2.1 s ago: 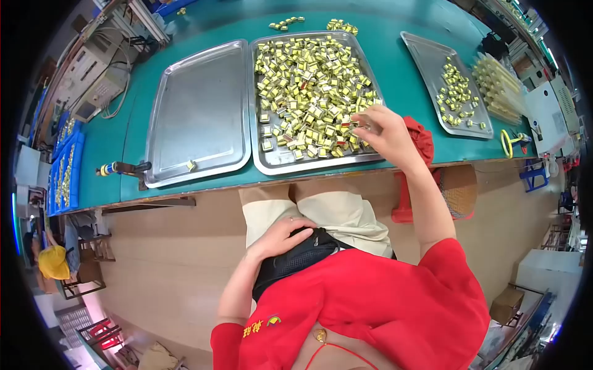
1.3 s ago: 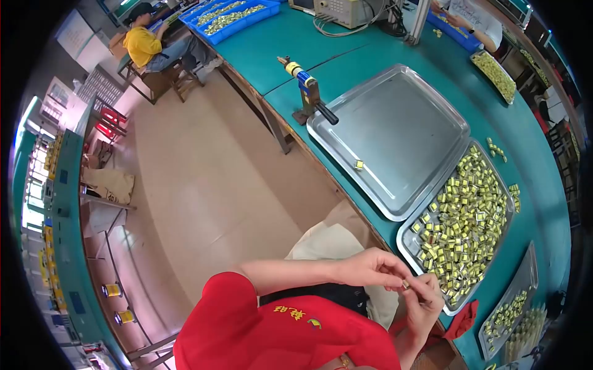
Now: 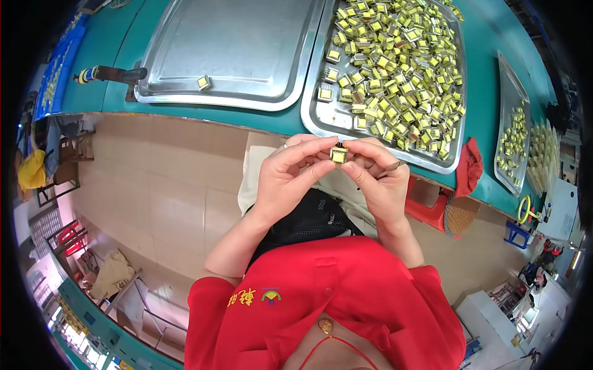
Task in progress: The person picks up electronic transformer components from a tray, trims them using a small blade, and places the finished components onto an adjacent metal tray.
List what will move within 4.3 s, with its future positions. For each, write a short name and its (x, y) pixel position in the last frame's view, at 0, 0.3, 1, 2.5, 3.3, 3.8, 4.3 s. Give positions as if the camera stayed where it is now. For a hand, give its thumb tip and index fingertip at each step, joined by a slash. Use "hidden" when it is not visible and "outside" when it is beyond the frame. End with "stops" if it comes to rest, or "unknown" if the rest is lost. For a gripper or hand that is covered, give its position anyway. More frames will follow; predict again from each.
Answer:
small dark trimming blade: (391, 167) (389, 169) (379, 175) (368, 178) (372, 176) (379, 179) (375, 184)
right hand: (345, 167)/(347, 144) (344, 166)/(347, 147) (338, 165)/(347, 152) (334, 162)/(341, 141) (339, 160)/(342, 144) (343, 159)/(344, 150) (349, 164)/(353, 156)

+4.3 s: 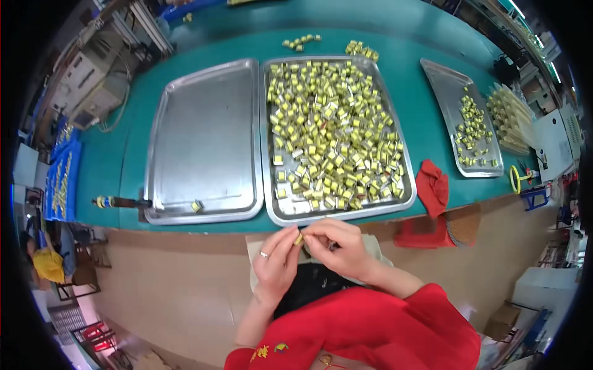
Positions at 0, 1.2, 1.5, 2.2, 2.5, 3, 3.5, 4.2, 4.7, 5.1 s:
small dark trimming blade: (334, 246) (345, 249) (337, 249) (336, 243) (340, 245) (339, 244) (340, 233) (306, 244) (313, 237) (370, 211)
small yellow transformer: (299, 239) (316, 257) (311, 253) (314, 247) (317, 250) (316, 250) (309, 245) (273, 259) (288, 241) (332, 212)
left hand: (297, 242)/(296, 231) (314, 258)/(315, 246) (306, 255)/(307, 244) (307, 250)/(310, 239) (309, 252)/(313, 243) (308, 252)/(312, 245) (305, 251)/(301, 241) (271, 265)/(260, 259) (284, 242)/(281, 234) (329, 219)/(329, 194)
right hand: (309, 239)/(309, 233) (326, 254)/(323, 245) (318, 249)/(316, 242) (323, 245)/(319, 238) (324, 247)/(322, 241) (323, 245)/(322, 242) (317, 242)/(316, 238) (286, 249)/(289, 248) (295, 238)/(297, 231) (348, 218)/(345, 210)

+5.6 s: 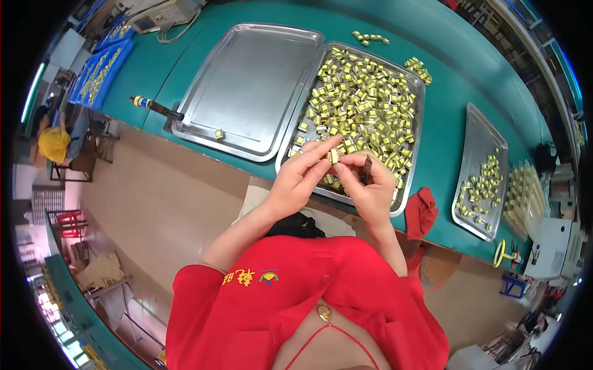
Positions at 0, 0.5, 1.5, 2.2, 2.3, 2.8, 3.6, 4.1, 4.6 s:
small dark trimming blade: (366, 169) (333, 171) (456, 101) (438, 130) (427, 146) (424, 152) (393, 151) (367, 171) (360, 171)
small yellow transformer: (334, 156) (298, 162) (444, 97) (434, 88) stops
small yellow transformer: hidden hidden hidden hidden hidden hidden (383, 147) (334, 165) (325, 166)
left hand: (326, 162)/(336, 139) (290, 165)/(299, 148) (288, 168)/(289, 153) (288, 185)/(292, 173) (288, 184)/(294, 173) (288, 182)/(295, 174) (294, 162)/(305, 152) (323, 169)/(329, 155) (317, 171)/(322, 155)
right hand: (339, 167)/(341, 161) (303, 171)/(309, 163) (439, 100)/(446, 97) (428, 134)/(432, 134) (418, 149)/(422, 152) (416, 152)/(421, 146) (388, 153)/(391, 141) (334, 176)/(340, 159) (328, 173)/(333, 161)

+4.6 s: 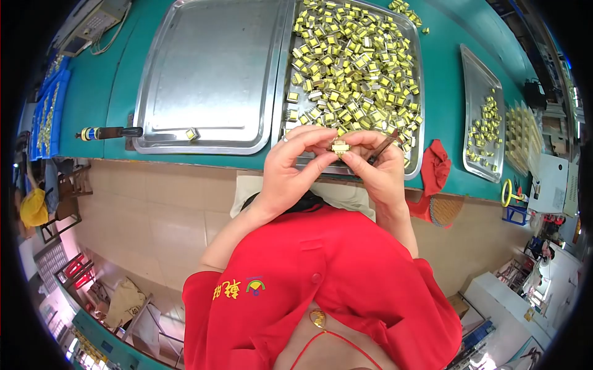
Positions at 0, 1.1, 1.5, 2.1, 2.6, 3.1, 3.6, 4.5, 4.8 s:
small dark trimming blade: (384, 146) (345, 151) (345, 152) (348, 158) (382, 150) (376, 160) (369, 146) stops
small yellow transformer: (340, 147) (325, 143) (328, 146) stops
right hand: (345, 154)/(347, 138) (348, 156)/(347, 136) (350, 156)/(348, 136) (359, 161)/(350, 143) (362, 157)/(362, 139) (354, 156)/(352, 148) (342, 157)/(343, 141) (346, 152)/(340, 135) (343, 154)/(339, 136)

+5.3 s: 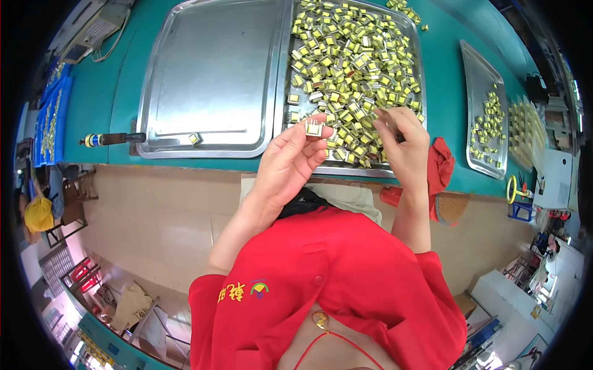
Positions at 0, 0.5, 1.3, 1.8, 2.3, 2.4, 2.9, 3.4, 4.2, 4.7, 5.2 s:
small dark trimming blade: (390, 124) (382, 121) (378, 143) (373, 147) (374, 146) (374, 146) (372, 163) (372, 170) (391, 120) (382, 137) (377, 140)
small yellow transformer: (314, 129) (313, 135) (313, 148) (314, 148) (314, 149) (314, 149) (316, 152) hidden hidden (307, 145) (305, 145)
small yellow transformer: hidden (364, 118) (340, 139) (339, 135) (338, 139) (337, 140) (339, 146) (346, 150) (318, 125) (329, 137) (313, 135)
small yellow transformer: hidden hidden hidden hidden hidden hidden hidden hidden (378, 118) (360, 137) (355, 140)
left hand: (296, 126)/(319, 116) (297, 130)/(321, 116) (331, 143)/(335, 128) (328, 137)/(339, 124) (330, 143)/(343, 126) (331, 146)/(343, 127) (333, 153)/(346, 130) (337, 159)/(349, 137) (302, 124)/(326, 119) (326, 150)/(329, 120) (325, 141)/(323, 116)
right hand: (380, 122)/(381, 112) (372, 124)/(373, 112) (347, 149)/(351, 130) (342, 149)/(347, 126) (346, 146)/(349, 133) (347, 147)/(350, 134) (349, 153)/(350, 142) (353, 152)/(353, 151) (380, 124)/(382, 109) (367, 140)/(353, 130) (360, 142)/(349, 131)

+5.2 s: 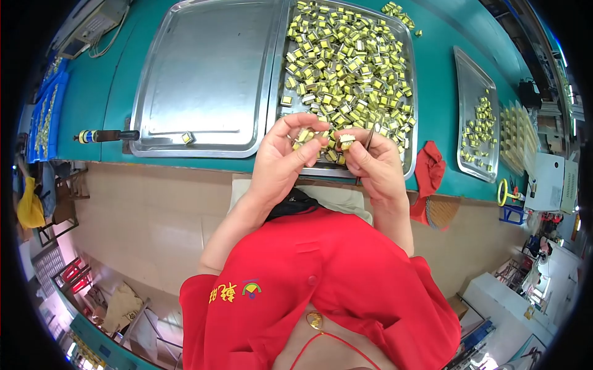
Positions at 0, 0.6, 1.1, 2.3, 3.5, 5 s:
small dark trimming blade: (369, 142) (364, 144) (370, 139) (481, 147) (388, 131) (375, 148)
small yellow transformer: (347, 142) (338, 142) (337, 139) (472, 140) hidden hidden
small yellow transformer: hidden hidden hidden hidden (365, 135) (345, 145)
left hand: (317, 142)/(316, 117) (333, 154)/(332, 132) (331, 147)/(336, 126) (314, 142)/(318, 121) (323, 150)/(321, 137) (312, 144)/(319, 128)
right hand: (352, 144)/(340, 133) (351, 144)/(340, 141) (343, 148)/(345, 138) (470, 140)/(476, 142) (375, 129)/(360, 123) (350, 153)/(344, 130)

